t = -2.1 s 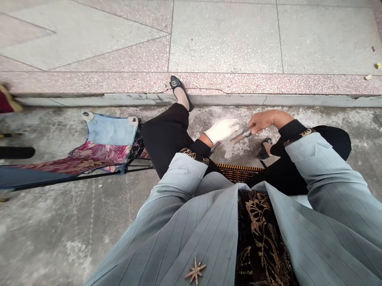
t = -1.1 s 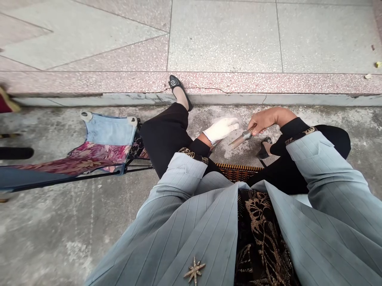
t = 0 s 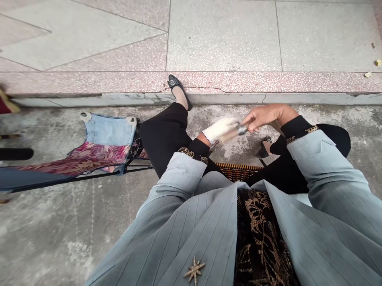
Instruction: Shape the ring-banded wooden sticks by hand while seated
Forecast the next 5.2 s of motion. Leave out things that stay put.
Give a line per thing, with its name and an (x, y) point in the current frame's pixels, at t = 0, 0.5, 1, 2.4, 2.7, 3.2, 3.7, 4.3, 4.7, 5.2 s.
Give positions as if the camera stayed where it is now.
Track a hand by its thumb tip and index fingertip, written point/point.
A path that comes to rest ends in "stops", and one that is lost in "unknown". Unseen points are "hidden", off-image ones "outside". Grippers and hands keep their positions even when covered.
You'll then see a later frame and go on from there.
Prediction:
thick crooked wooden stick with wire coil: (242, 129) (242, 109) (238, 121) (241, 120) (243, 94) (247, 133) (241, 98) (244, 137) (244, 90) (246, 135)
right hand: (249, 132)/(246, 132) (246, 114)/(247, 113) (246, 128)/(241, 127) (249, 125)/(241, 124) (243, 99)/(243, 102) (252, 135)/(253, 135) (243, 103)/(242, 108) (250, 136)/(248, 137) (245, 96)/(244, 99) (251, 137)/(251, 137)

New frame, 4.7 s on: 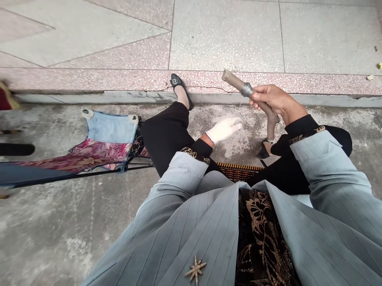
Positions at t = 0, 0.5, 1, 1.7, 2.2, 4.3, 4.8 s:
thick crooked wooden stick with wire coil: (247, 90) (247, 135) (246, 95) (240, 123) (248, 104) (247, 90) (248, 134)
right hand: (247, 96)/(246, 99) (252, 137)/(252, 137) (249, 102)/(251, 103) (248, 127)/(243, 127) (251, 109)/(251, 108) (245, 94)/(247, 100) (254, 137)/(254, 136)

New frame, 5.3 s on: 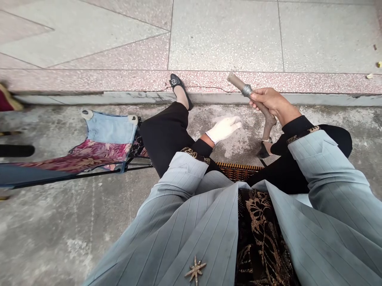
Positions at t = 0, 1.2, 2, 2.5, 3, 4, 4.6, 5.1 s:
thick crooked wooden stick with wire coil: (247, 91) (246, 95) (244, 99) (248, 115) (241, 114) (242, 107) (247, 116) (240, 105)
right hand: (246, 98)/(247, 100) (247, 101)/(249, 103) (244, 107)/(244, 108) (252, 119)/(255, 118) (247, 120)/(242, 118) (247, 115)/(242, 115) (252, 120)/(254, 119) (246, 112)/(241, 113)

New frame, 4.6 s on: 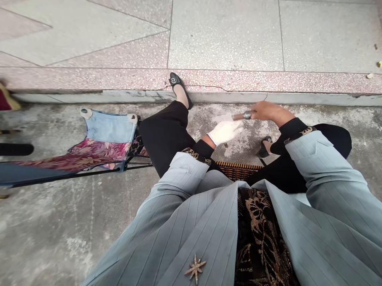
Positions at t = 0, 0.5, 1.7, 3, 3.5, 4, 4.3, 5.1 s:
thick crooked wooden stick with wire coil: (247, 115) (240, 105) (244, 92) (242, 104) (244, 95) (242, 95) (241, 96) (248, 102)
thin reddish-brown stick with wire coil: (226, 145) (224, 140) (229, 139) hidden (234, 129) (229, 124) (225, 135) (232, 141)
left hand: (242, 128)/(240, 130) (239, 119)/(237, 125) (239, 126)/(239, 129) unknown
right hand: (252, 119)/(254, 118) (246, 111)/(241, 113) (243, 97)/(245, 99) (249, 110)/(245, 112) (251, 101)/(246, 103) (248, 101)/(242, 104) (248, 102)/(243, 105) (247, 107)/(252, 106)

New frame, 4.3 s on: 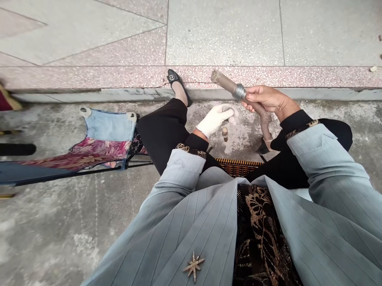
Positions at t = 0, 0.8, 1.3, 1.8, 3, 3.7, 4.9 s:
thick crooked wooden stick with wire coil: (240, 92) (248, 98) (244, 109) (248, 125) (244, 102) (249, 101) (249, 107)
thin reddish-brown stick with wire coil: (225, 132) (231, 138) (228, 148) (214, 141) (222, 132) (230, 131) (208, 116)
left hand: (235, 111)/(235, 116) (239, 119)/(240, 123) (236, 110)/(234, 115) (240, 123)/(239, 126) (237, 111)/(234, 117) (236, 118)/(236, 123) (237, 120)/(237, 122)
right hand: (247, 98)/(243, 101) (246, 103)/(252, 103) (249, 114)/(244, 114) (251, 127)/(251, 123) (248, 110)/(247, 110) (253, 105)/(254, 105) (250, 114)/(255, 111)

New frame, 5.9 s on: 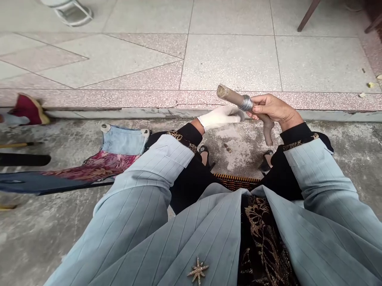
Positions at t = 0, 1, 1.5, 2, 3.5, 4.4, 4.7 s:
thick crooked wooden stick with wire coil: (247, 103) (238, 93) (244, 125) (248, 78) (250, 73) (252, 68) (255, 67)
thin reddish-brown stick with wire coil: hidden (218, 114) (224, 138) (220, 129) hidden (237, 109) (232, 104)
left hand: (244, 120)/(242, 119) (229, 102)/(230, 108) (232, 118)/(230, 121) (237, 119)/(235, 122) unknown
right hand: (249, 111)/(247, 112) (242, 101)/(242, 105) (249, 126)/(248, 125) (245, 81)/(250, 87) (254, 77)/(246, 83) (255, 72)/(246, 78) (258, 71)/(251, 78)

